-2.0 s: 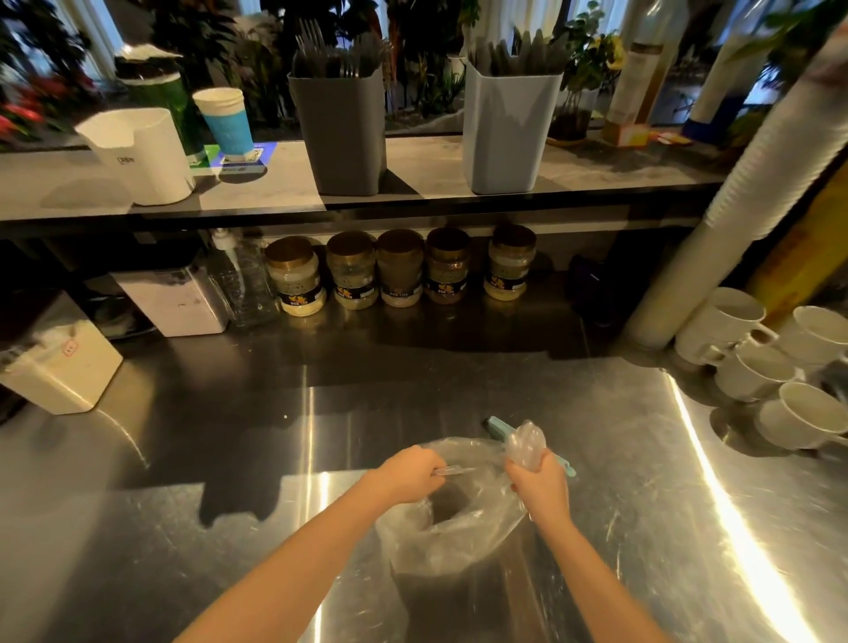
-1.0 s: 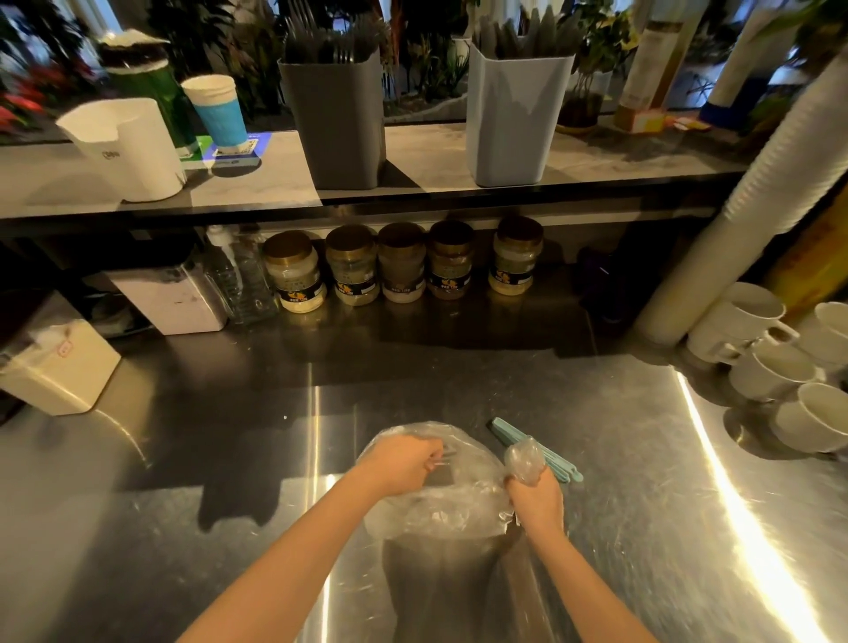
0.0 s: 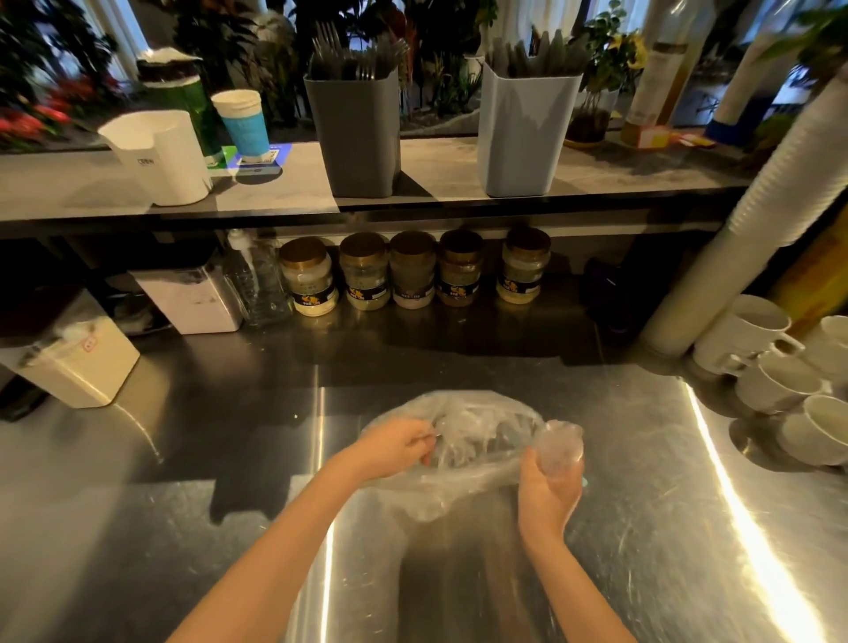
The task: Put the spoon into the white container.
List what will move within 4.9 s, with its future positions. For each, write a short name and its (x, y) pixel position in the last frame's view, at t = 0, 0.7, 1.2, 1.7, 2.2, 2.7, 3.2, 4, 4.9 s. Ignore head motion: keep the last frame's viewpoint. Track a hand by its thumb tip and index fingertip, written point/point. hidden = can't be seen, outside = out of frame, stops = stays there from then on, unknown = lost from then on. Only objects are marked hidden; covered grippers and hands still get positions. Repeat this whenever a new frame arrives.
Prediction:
clear plastic bag: (461, 448) (448, 459) (446, 440) (461, 462) stops
bunch of clear plastic spoons: (556, 448) (562, 445) (549, 433) (521, 411) (516, 419) (533, 423) (548, 430) (491, 464) (471, 468)
left hand: (428, 444)/(426, 463) (421, 424)/(428, 441) (413, 359)/(427, 367) (472, 404)/(475, 422) (482, 445)/(480, 465) (441, 417)/(452, 428) (404, 418)/(422, 420) (431, 391)/(429, 409) (459, 424)/(450, 420)
right hand: (528, 452)/(554, 437) (535, 452)/(559, 444) (519, 431)/(540, 420) (479, 412)/(478, 411) (468, 423)/(470, 422) (485, 423)/(498, 425) (504, 415)/(509, 427) (455, 453)/(448, 444) (439, 464)/(437, 462)

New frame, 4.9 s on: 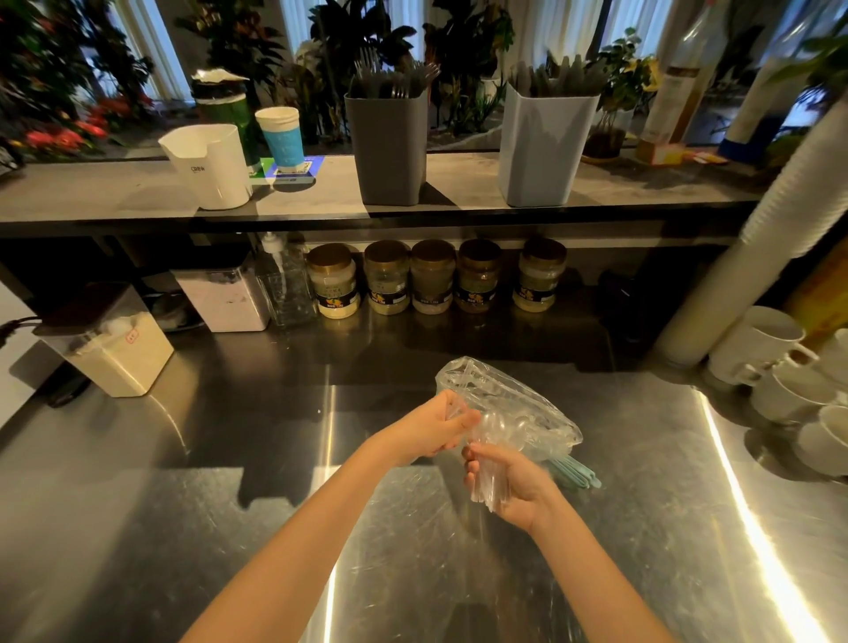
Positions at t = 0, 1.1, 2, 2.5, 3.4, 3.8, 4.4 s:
bunch of clear plastic spoons: (492, 457) (485, 449) (474, 451) (479, 457) (484, 443) (488, 428) (479, 432)
left hand: (481, 415)/(472, 413) (424, 426)/(444, 405) (468, 395)/(482, 369) (503, 439)/(517, 387) (485, 464)/(505, 390) (497, 395)/(461, 367) (507, 423)/(489, 399)
right hand: (462, 451)/(459, 450) (452, 464)/(450, 458) (455, 431)/(443, 431) (464, 432)/(458, 433) (474, 404)/(461, 402) (458, 431)/(463, 413) (462, 448)/(470, 417)

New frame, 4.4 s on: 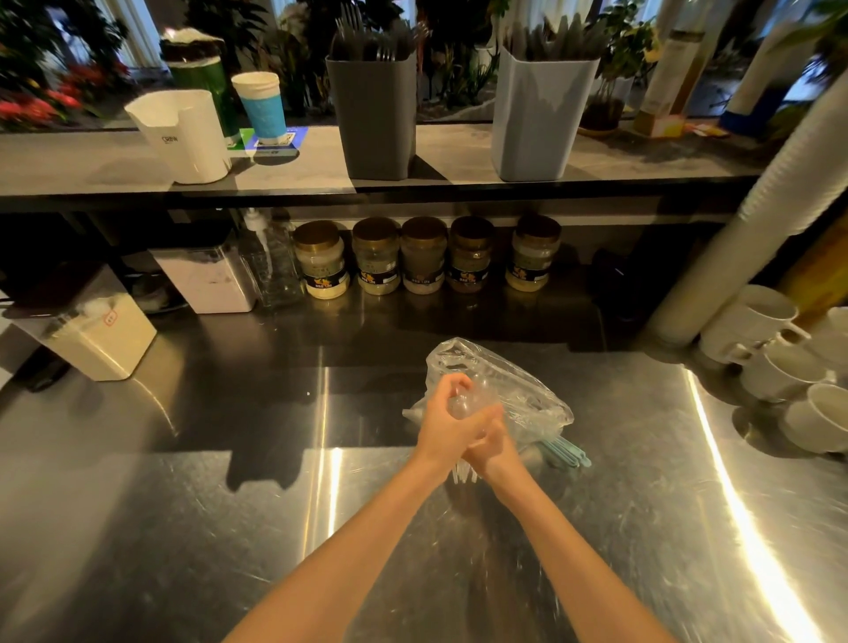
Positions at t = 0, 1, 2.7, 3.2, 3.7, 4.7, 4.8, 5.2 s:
bunch of clear plastic spoons: (469, 414) (464, 442) (456, 330) (306, 282) (123, 152) (162, 70) (170, 82) (175, 108)
left hand: (498, 405)/(480, 381) (491, 380)/(492, 384) (482, 325)/(459, 284) (325, 252)/(308, 227) (150, 114)/(135, 87) outside (148, 15)/(152, 11) (160, 54)/(169, 56)
right hand: (452, 431)/(461, 399) (442, 441)/(441, 427) unknown

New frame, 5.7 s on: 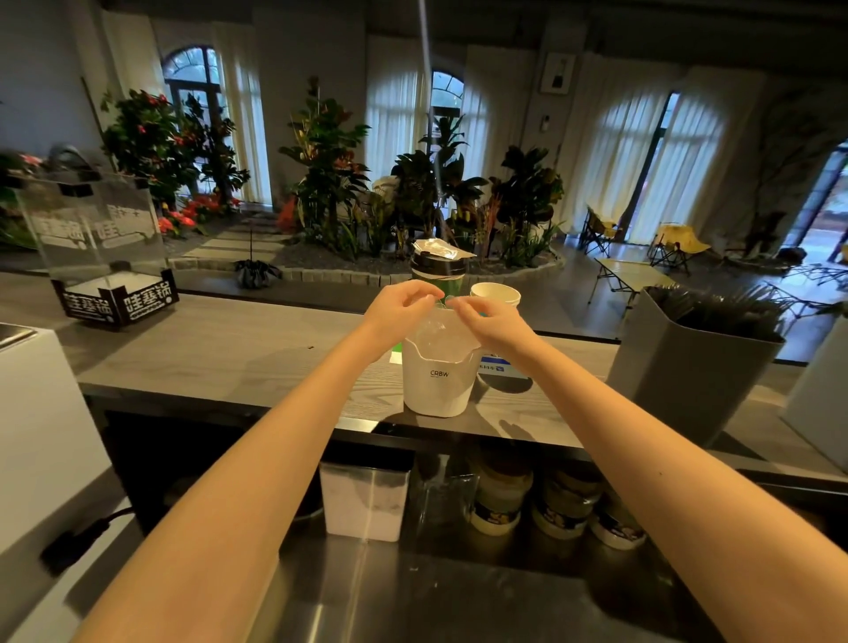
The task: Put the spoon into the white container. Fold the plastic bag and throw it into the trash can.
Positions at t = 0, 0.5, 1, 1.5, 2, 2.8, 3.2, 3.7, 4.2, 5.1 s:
left hand: (434, 298)/(445, 295) (437, 294)/(451, 291) (428, 291)/(438, 295) (531, 335)/(544, 341) outside outside outside outside outside outside
right hand: (452, 297)/(445, 304) (463, 311)/(449, 306) (478, 304)/(462, 306) (578, 362)/(555, 360) outside outside outside outside outside outside

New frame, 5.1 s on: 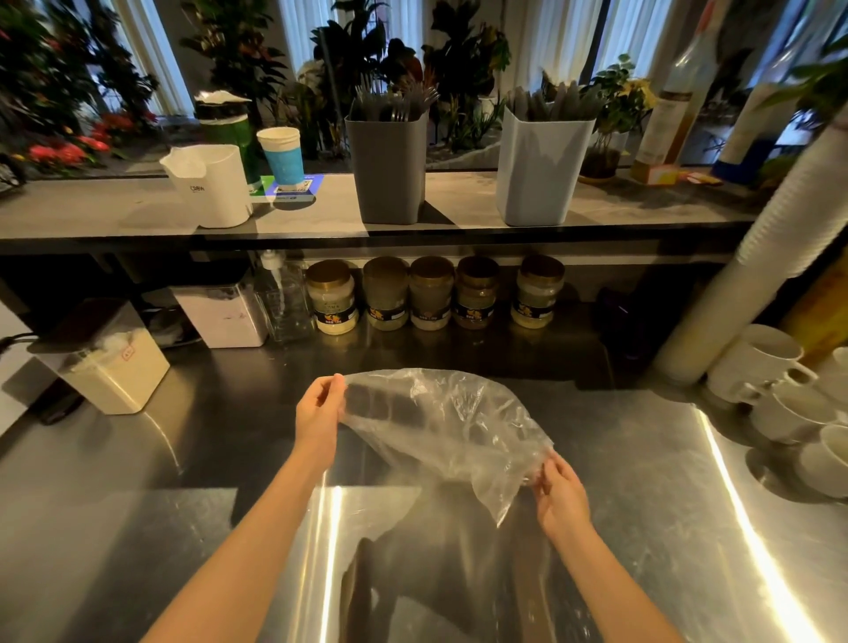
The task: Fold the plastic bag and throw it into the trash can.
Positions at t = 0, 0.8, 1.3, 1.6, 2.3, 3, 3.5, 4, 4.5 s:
clear plastic bag: (450, 427) (436, 459) (439, 477) (441, 493) (441, 518) (446, 485) (443, 488) (457, 492) (440, 516)
left hand: (339, 379)/(349, 389) (350, 445)/(340, 468) (379, 389)/(385, 408) (415, 427)/(407, 431) (399, 446)/(396, 451) (355, 395)/(369, 391) (355, 404)/(322, 400) (414, 489)/(396, 451) (430, 450)/(412, 401)
right hand: (542, 468)/(536, 457) (538, 526)/(534, 482) (527, 430)/(535, 412) (495, 466)/(489, 475) (479, 462)/(479, 464) (533, 424)/(532, 431) (523, 423)/(533, 400) (480, 505)/(502, 464) (479, 469)/(489, 430)

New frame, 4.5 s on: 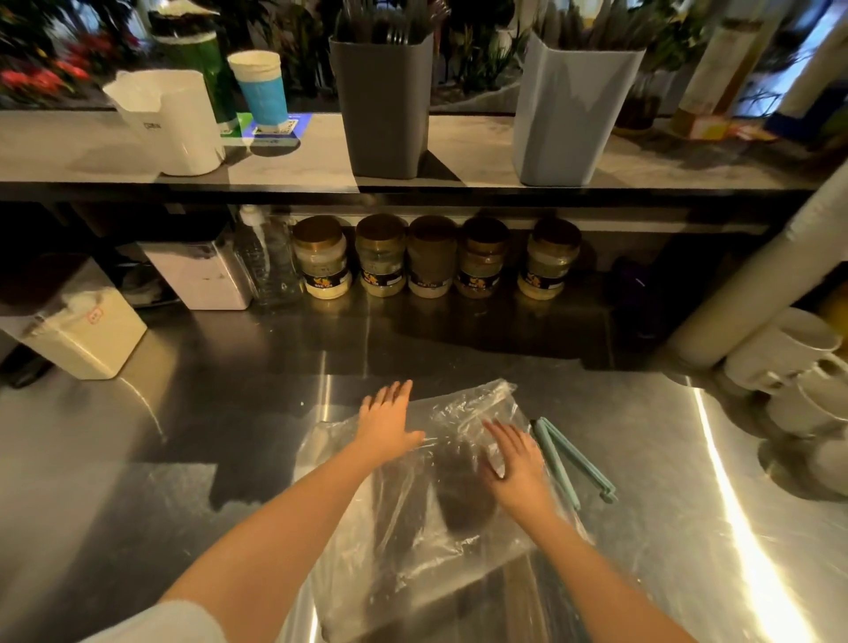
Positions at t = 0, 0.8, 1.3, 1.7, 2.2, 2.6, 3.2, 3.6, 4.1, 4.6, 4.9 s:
clear plastic bag: (431, 504) (438, 479) (429, 492) (436, 452) (443, 434) (446, 459) (436, 478) (430, 464) (431, 481) (428, 503) (428, 503)
left hand: (423, 431)/(406, 378) (373, 471)/(371, 468) (348, 438)/(354, 443) (334, 389)/(347, 389) (371, 400)/(352, 350) (350, 421)/(354, 386) (347, 441)/(317, 446) (367, 462)/(356, 467) (375, 468)/(315, 437) (423, 496)/(422, 451) (429, 496)/(421, 448)
right hand: (474, 456)/(487, 414) (504, 482)/(531, 481) (517, 458)/(512, 469) (546, 409)/(529, 416) (523, 425)/(532, 378) (516, 472)/(526, 412) (520, 466)/(533, 502) (523, 502)/(514, 496) (498, 498)/(536, 447) (428, 514)/(450, 456) (438, 503)/(459, 446)

